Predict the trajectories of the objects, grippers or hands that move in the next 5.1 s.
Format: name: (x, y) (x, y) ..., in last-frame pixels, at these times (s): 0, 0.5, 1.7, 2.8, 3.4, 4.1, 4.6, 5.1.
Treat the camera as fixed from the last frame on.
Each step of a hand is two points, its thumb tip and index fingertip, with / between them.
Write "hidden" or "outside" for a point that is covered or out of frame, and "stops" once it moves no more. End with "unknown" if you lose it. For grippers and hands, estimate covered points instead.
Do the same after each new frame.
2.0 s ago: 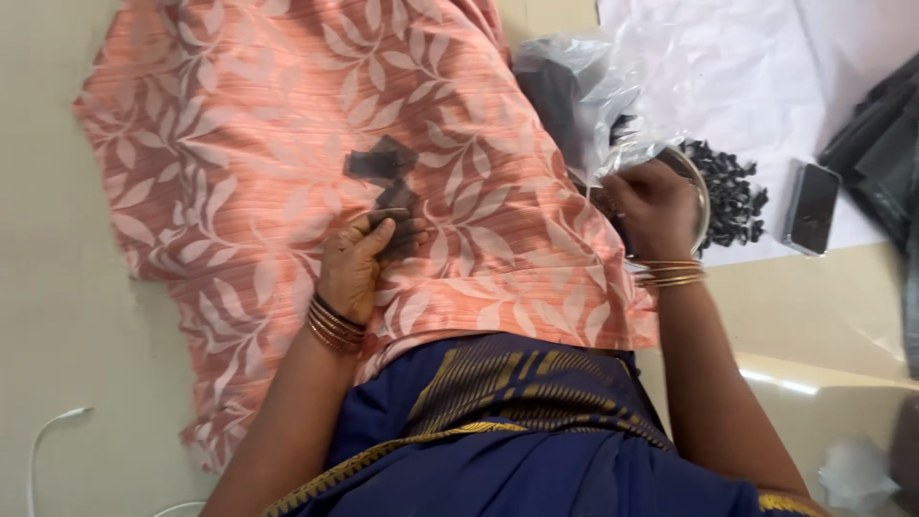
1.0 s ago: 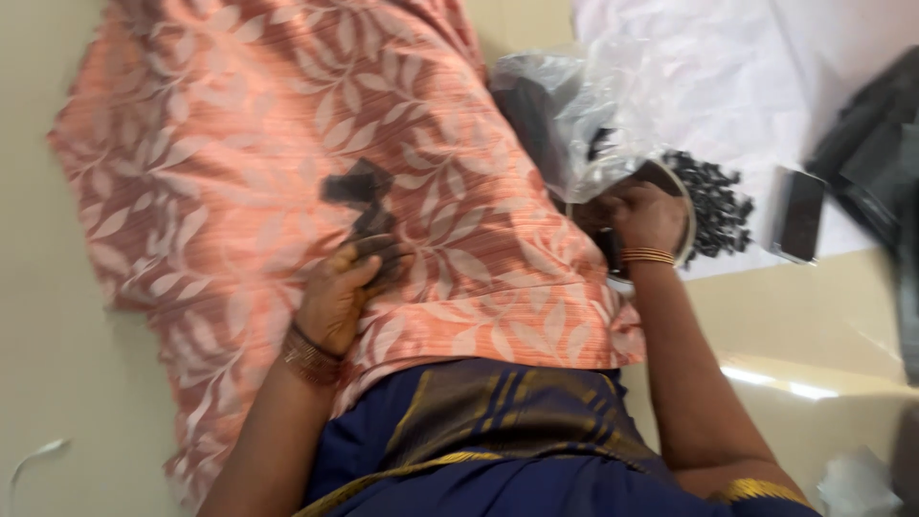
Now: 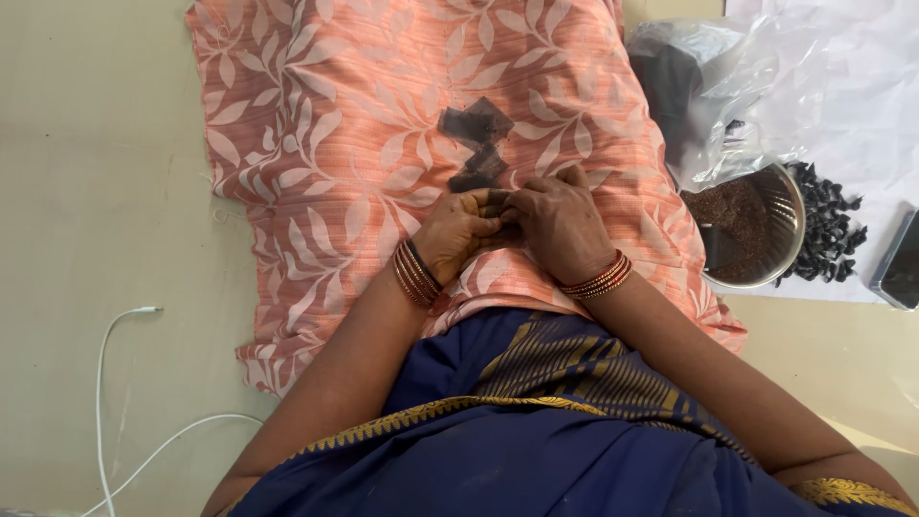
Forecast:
black mesh square: (501, 220) (505, 217) (510, 206) (504, 212) (505, 198) (501, 199) (502, 201) (511, 201)
left hand: (502, 221)/(519, 198) (502, 218)/(518, 197) (495, 212)/(513, 199) (495, 216)/(503, 209) (509, 222)/(500, 191) (506, 231)/(500, 188) (503, 211)/(501, 193) (502, 208)/(504, 196)
right hand: (518, 215)/(510, 206) (522, 222)/(504, 208) (533, 200)/(528, 190) (520, 219)/(512, 201) (522, 198)/(517, 182) (521, 200)/(519, 184) (518, 206)/(515, 194) (522, 198)/(533, 175)

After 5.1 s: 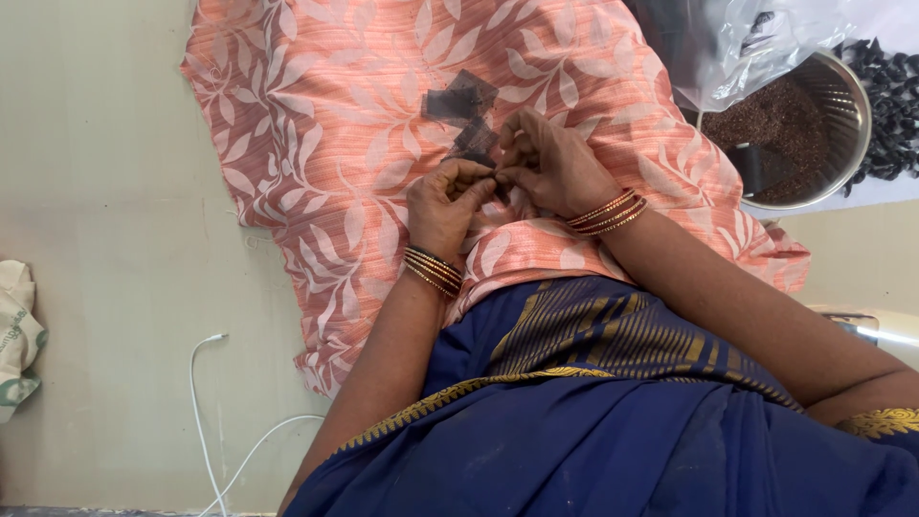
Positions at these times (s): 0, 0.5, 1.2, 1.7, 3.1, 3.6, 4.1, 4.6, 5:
left hand: (491, 185)/(490, 173) (478, 175)/(472, 172) (473, 165)/(477, 166) (470, 167)/(478, 162) (475, 172)/(483, 170) (487, 193)/(483, 163) (488, 194)/(490, 169) (496, 206)/(499, 171) (495, 204)/(502, 175)
right hand: (503, 172)/(509, 145) (504, 185)/(496, 149) (500, 170)/(497, 167) (503, 171)/(490, 148) (498, 175)/(512, 174) (502, 165)/(515, 169) (503, 166)/(509, 160) (506, 170)/(507, 161) (506, 199)/(477, 184)

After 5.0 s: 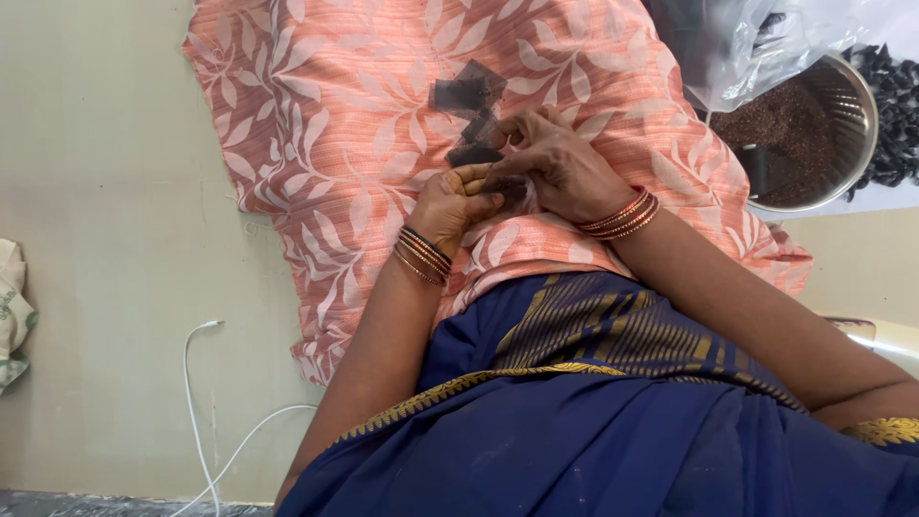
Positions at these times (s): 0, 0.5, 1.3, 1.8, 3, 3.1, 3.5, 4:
black mesh square: (503, 188) (504, 190) (508, 186) (514, 194) (513, 192) (513, 193) (513, 193) (522, 195)
right hand: (513, 194)/(485, 178) (511, 200)/(481, 178) (810, 127)/(827, 117) (736, 153)/(734, 146) (528, 178)/(528, 175) (532, 172)/(529, 164) (861, 66)/(866, 50) (539, 184)/(539, 172)

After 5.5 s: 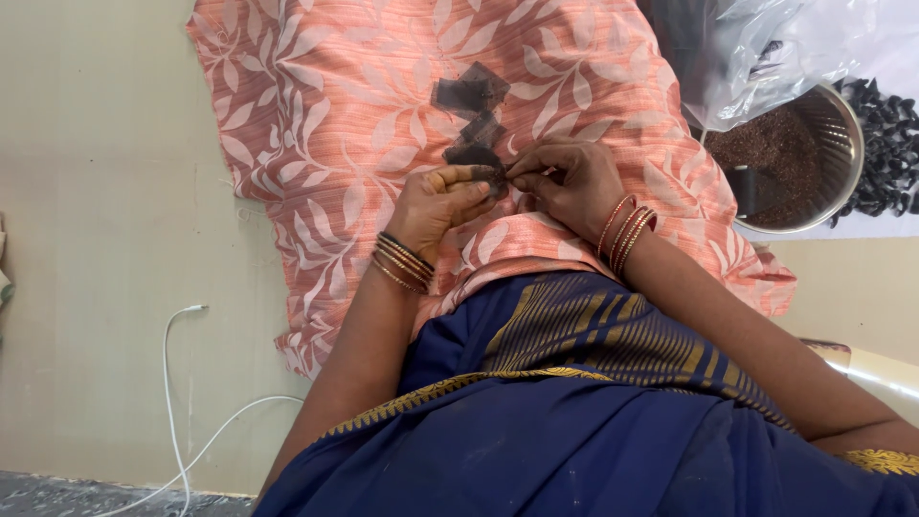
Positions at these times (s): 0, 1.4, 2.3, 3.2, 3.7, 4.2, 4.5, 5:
left hand: (483, 187)/(490, 172) (493, 197)/(493, 178) (511, 200)/(510, 184) (504, 182)/(496, 176) (512, 177)/(503, 173) (509, 189)/(506, 180) (499, 191)/(510, 168) (479, 185)/(482, 188)
right hand: (517, 182)/(514, 173) (520, 176)/(527, 159) (518, 188)/(520, 160) (509, 194)/(502, 165) (515, 180)/(503, 187) (514, 184)/(505, 194) (507, 182)/(494, 185) (504, 180)/(499, 163)

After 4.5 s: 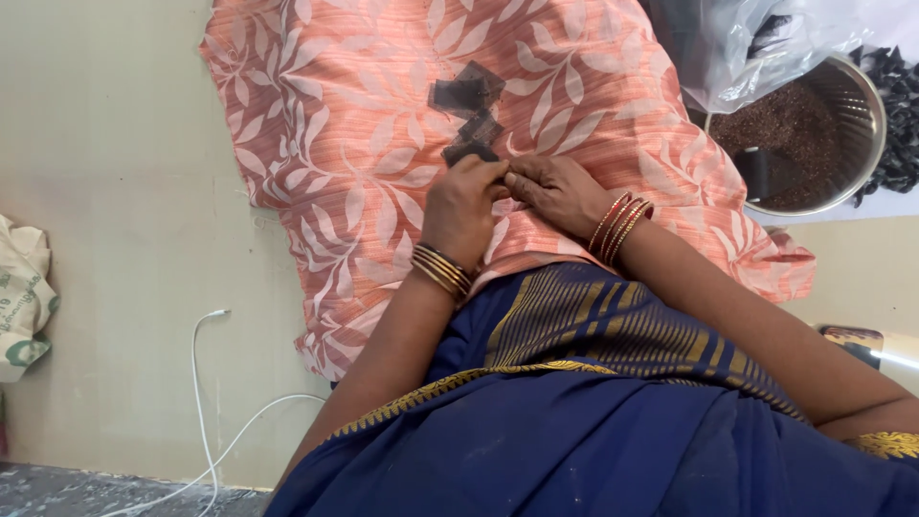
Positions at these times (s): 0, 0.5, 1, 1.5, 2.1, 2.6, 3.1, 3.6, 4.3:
left hand: (498, 188)/(507, 164) (479, 184)/(482, 187) (490, 186)/(489, 195) (504, 196)/(504, 181) (487, 190)/(489, 200) (504, 193)/(498, 187) (484, 184)/(484, 197) (505, 200)/(495, 188) (505, 194)/(495, 189)
right hand: (506, 179)/(495, 183) (503, 177)/(497, 160) (508, 199)/(507, 186) (505, 191)/(510, 190) (507, 207)/(505, 189) (513, 171)/(526, 192) (505, 213)/(497, 175) (502, 186)/(514, 190) (508, 181)/(503, 197)

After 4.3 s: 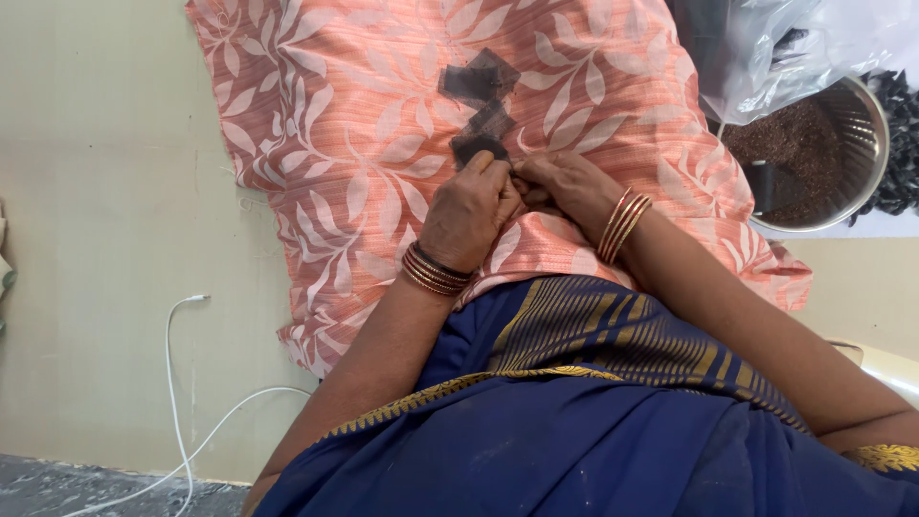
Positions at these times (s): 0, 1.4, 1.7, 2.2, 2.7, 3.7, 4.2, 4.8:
black mesh square: (511, 172) (502, 172) (489, 169) (550, 162) outside hidden hidden hidden
left hand: (518, 184)/(508, 177) (504, 187)/(495, 181) (495, 174)/(484, 183) (518, 178)/(506, 185) (537, 186)/(515, 200) (537, 192)/(515, 203) (523, 189)/(509, 208) (446, 117)/(458, 122)
right hand: (520, 171)/(513, 187) (508, 173)/(515, 165) (518, 189)/(496, 165) (538, 168)/(542, 154) outside outside (621, 135)/(665, 51) (548, 163)/(568, 101)

